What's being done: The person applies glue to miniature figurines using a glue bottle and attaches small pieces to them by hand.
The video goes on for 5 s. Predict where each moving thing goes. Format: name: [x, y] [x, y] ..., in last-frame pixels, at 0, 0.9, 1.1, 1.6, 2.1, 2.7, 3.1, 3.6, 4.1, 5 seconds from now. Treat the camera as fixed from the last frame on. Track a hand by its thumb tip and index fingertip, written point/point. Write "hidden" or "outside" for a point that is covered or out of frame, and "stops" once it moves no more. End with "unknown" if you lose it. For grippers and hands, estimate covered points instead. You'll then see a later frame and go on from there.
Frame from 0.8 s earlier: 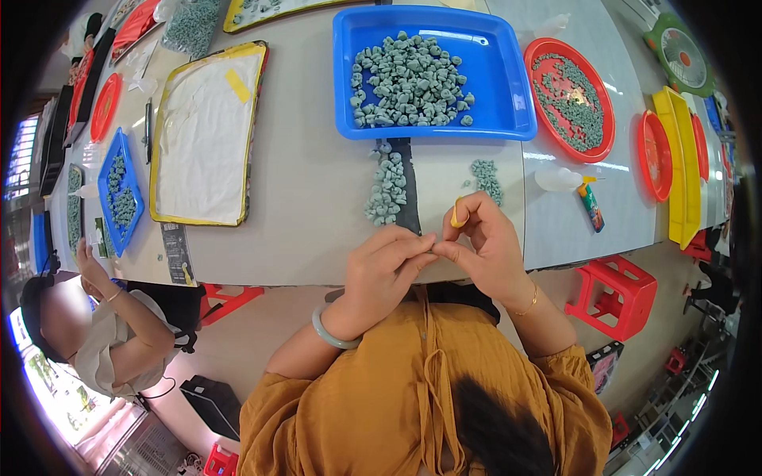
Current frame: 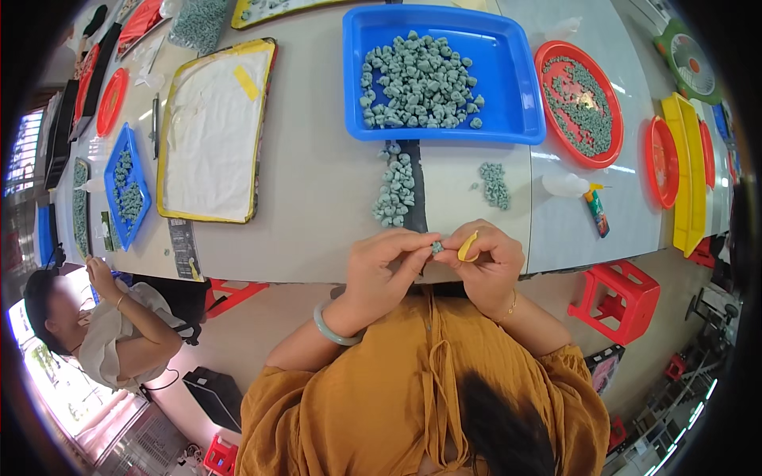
clear glue bottle with yellow nozzle: [567, 186] [567, 186] [567, 186] [567, 186] [567, 186] [500, 242] [500, 250] [498, 249] [500, 248] [566, 190]
left hand: [427, 249]/[436, 234] [368, 154]/[372, 138] [377, 173]/[385, 156] [330, 201]/[332, 186] [418, 258]/[420, 245] [429, 251]/[427, 231] stops
right hand: [439, 254]/[466, 255] [449, 250]/[464, 245] [440, 259]/[450, 252] [378, 267]/[372, 243] [561, 198]/[585, 179] [497, 248]/[503, 229] [520, 253]/[511, 247] [511, 256]/[506, 245] [515, 252]/[508, 242] [530, 212]/[551, 209]

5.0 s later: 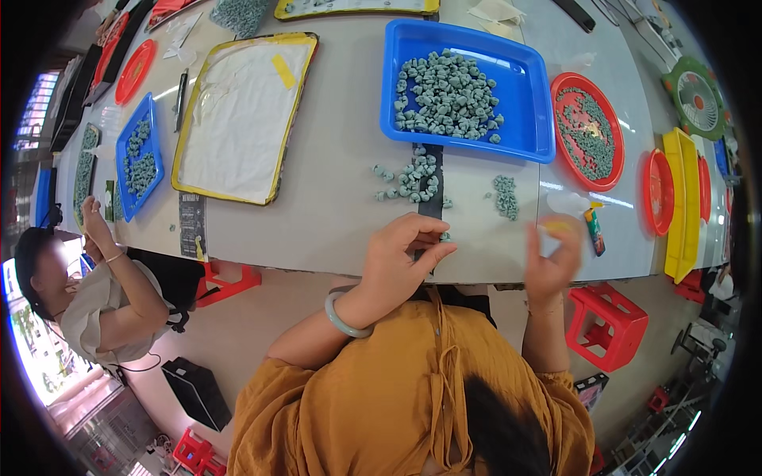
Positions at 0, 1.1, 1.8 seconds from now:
right hand: [535, 221]/[555, 217] [488, 225]/[492, 222] [485, 227]/[495, 229]

